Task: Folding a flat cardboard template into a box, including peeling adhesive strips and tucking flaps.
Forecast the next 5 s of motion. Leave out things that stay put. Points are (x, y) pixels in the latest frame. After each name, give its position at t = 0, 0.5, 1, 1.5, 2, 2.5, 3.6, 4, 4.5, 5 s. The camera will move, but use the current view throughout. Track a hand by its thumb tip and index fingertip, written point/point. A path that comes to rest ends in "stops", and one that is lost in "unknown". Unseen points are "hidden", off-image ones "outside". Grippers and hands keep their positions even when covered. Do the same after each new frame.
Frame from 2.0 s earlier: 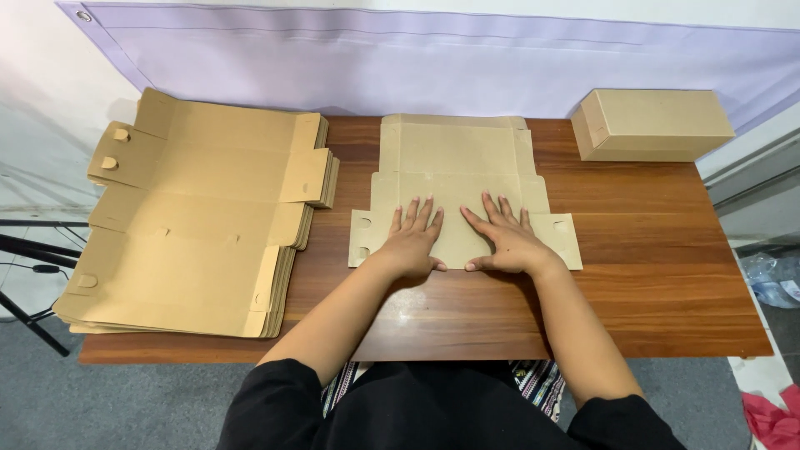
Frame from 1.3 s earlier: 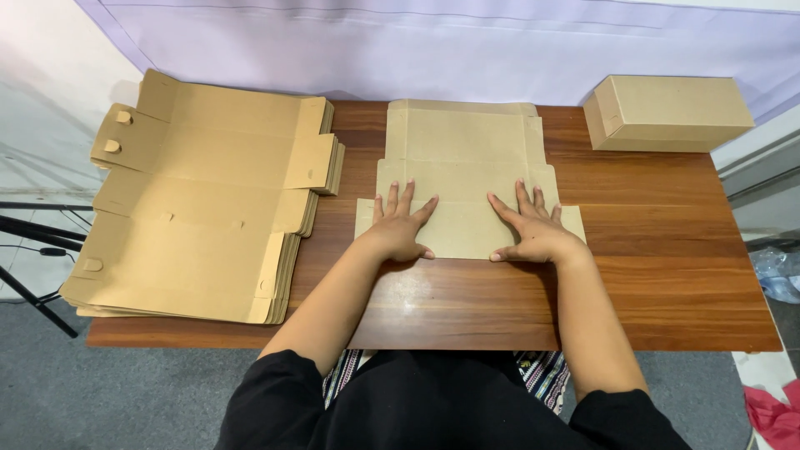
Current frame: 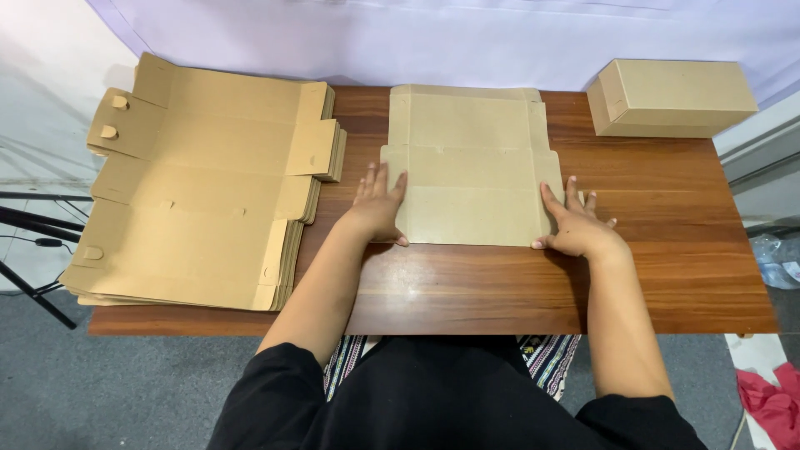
flat brown cardboard box template: (470, 167) (470, 167) (473, 173) (476, 192) (507, 190) (559, 172) (488, 174) stops
left hand: (408, 249)/(403, 176) (405, 250)/(393, 170) (399, 205)/(373, 152) (394, 218)/(385, 173) (417, 189)/(391, 147) (397, 152)/(390, 140) (391, 197)/(398, 193) (383, 241)/(382, 210) (379, 211)/(372, 209) (373, 201)/(370, 201)
right hand: (536, 246)/(543, 189) (537, 239)/(588, 188) (579, 219)/(607, 183) (604, 215)/(580, 211) (568, 226)/(579, 220) (503, 235)/(499, 228) (405, 234)/(404, 211) (396, 233)/(396, 218) (400, 232)/(399, 221) (392, 240)/(388, 222)

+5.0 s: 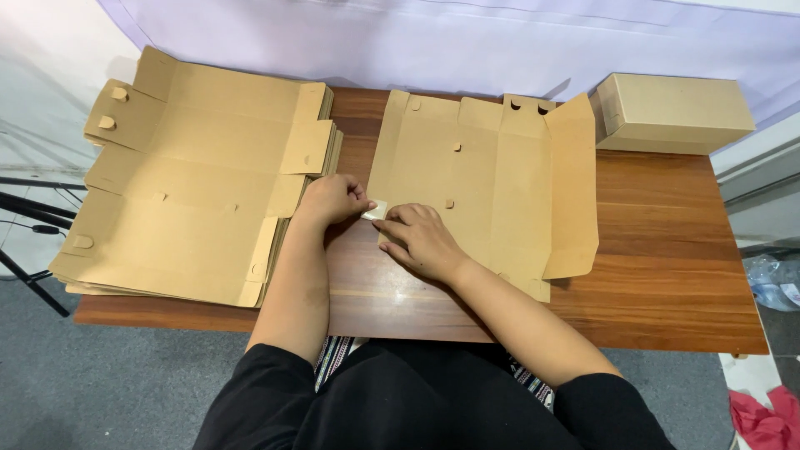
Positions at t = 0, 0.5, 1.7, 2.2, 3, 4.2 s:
flat brown cardboard box template: (482, 186) (484, 188) (478, 187) (480, 189) (482, 188) (462, 185)
left hand: (365, 204)/(361, 205) (368, 216)/(361, 205) (373, 210)/(372, 179) (392, 215)/(388, 175) (393, 209)/(389, 175) (412, 224)/(403, 184)
right hand: (381, 245)/(378, 226) (378, 251)/(377, 226) (405, 219)/(408, 197) (405, 225)/(410, 224) (390, 244)/(395, 225) (433, 265)/(435, 213)

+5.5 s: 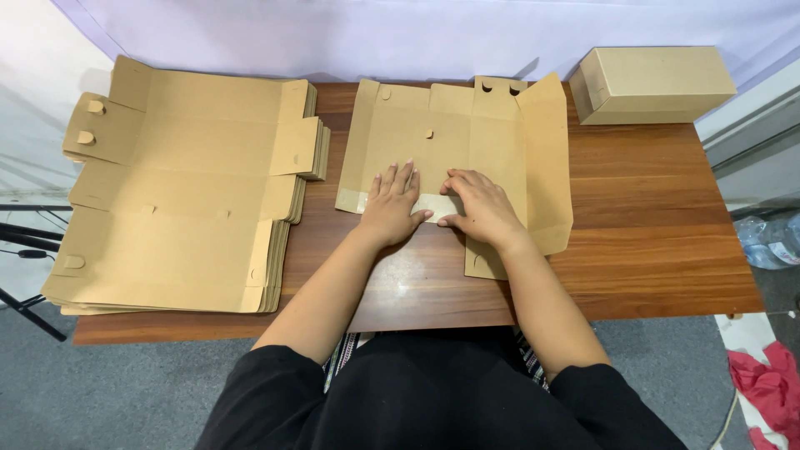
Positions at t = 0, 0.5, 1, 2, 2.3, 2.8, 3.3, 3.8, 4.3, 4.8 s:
flat brown cardboard box template: (456, 169) (457, 169) (452, 170) (448, 167) (447, 166) (448, 161) (448, 155) (452, 153) stops
left hand: (431, 213)/(417, 175) (440, 210)/(427, 176) (438, 210)/(441, 173) (454, 295)/(479, 220) (466, 271)/(475, 227) (469, 213)/(467, 208) (465, 211)/(464, 209) (469, 212)/(464, 167) (479, 224)/(478, 197) (480, 219)/(479, 197)
right hand: (445, 221)/(445, 194) (448, 220)/(455, 178) (453, 221)/(467, 169) (517, 263)/(516, 213) (519, 265)/(515, 215) (508, 229)/(511, 220) (508, 221)/(522, 221) (503, 222)/(508, 214) (493, 223)/(503, 208) (495, 227)/(501, 208)

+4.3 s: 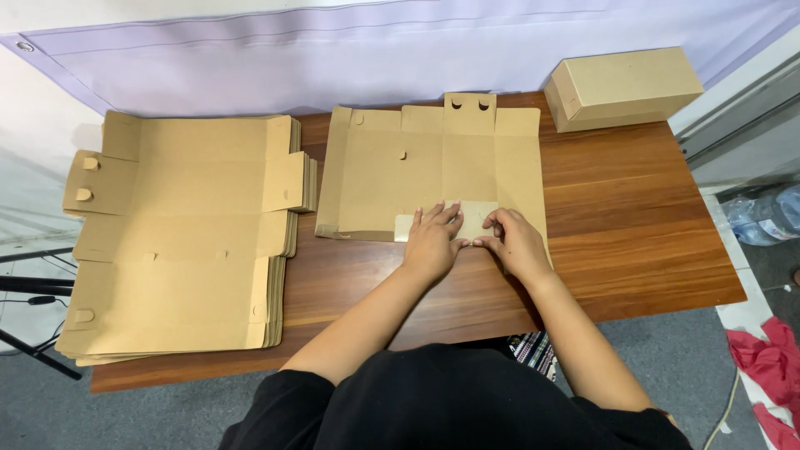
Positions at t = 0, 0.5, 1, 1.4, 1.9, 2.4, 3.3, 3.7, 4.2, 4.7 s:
flat brown cardboard box template: (432, 176) (433, 173) (435, 174) (435, 176) (433, 175) (432, 175) (433, 173) (433, 174) (441, 185) (445, 222)
left hand: (466, 243)/(463, 216) (467, 238)/(464, 215) (468, 239)/(463, 216) (468, 239)/(464, 216) (497, 277)/(504, 247) (497, 275)/(507, 246) (507, 270)/(510, 240) (510, 271)/(511, 240) (502, 288)/(508, 259) (439, 309)/(448, 310)
right hand: (479, 242)/(487, 227) (482, 244)/(486, 226) (485, 240)/(504, 227) (518, 279)/(517, 243) (529, 225)/(532, 216) (525, 251)/(516, 243) (524, 271)/(523, 241) (525, 273)/(526, 240) (552, 257)/(546, 233) (527, 254)/(528, 228)

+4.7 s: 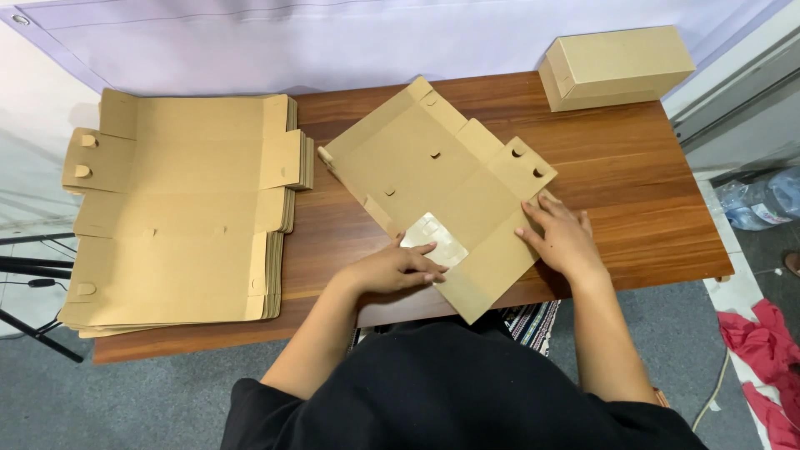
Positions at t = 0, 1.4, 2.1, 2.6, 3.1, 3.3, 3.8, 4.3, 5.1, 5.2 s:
flat brown cardboard box template: (440, 198) (481, 202) (489, 183) (491, 179) stops
left hand: (434, 280)/(443, 282) (397, 242)/(405, 205) (393, 213)/(388, 199) (392, 204)/(380, 186) (391, 200)/(373, 191) (390, 199)/(372, 189) (395, 205)/(373, 185) (394, 205)/(373, 185) (381, 196)/(371, 184) (387, 195)/(372, 184)
right hand: (520, 229)/(522, 203) (450, 241)/(478, 209) (456, 205)/(484, 195) (419, 205)/(421, 190) (415, 212)/(408, 214) (414, 214)/(411, 217) (413, 211)/(413, 216) stops

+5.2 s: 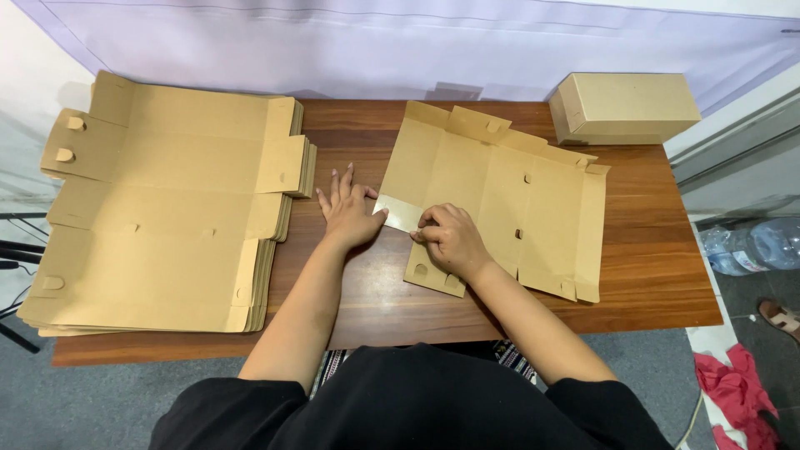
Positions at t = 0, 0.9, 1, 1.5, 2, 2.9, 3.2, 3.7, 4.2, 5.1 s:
left hand: (389, 213)/(375, 200) (392, 219)/(396, 205) (396, 225)/(408, 225) (404, 228)/(410, 215) (407, 233)/(426, 228) (425, 252)/(438, 225) (427, 249)/(437, 224) (439, 237)/(436, 206) (439, 235)/(444, 212) (448, 236)/(446, 207)
right hand: (420, 231)/(419, 242) (434, 233)/(418, 224) (440, 226)/(426, 221) (440, 304)/(441, 250) (457, 254)/(451, 245) (449, 222)/(468, 204) (433, 249)/(466, 190) (435, 248)/(481, 193) (448, 248)/(482, 191) (453, 251)/(481, 192)

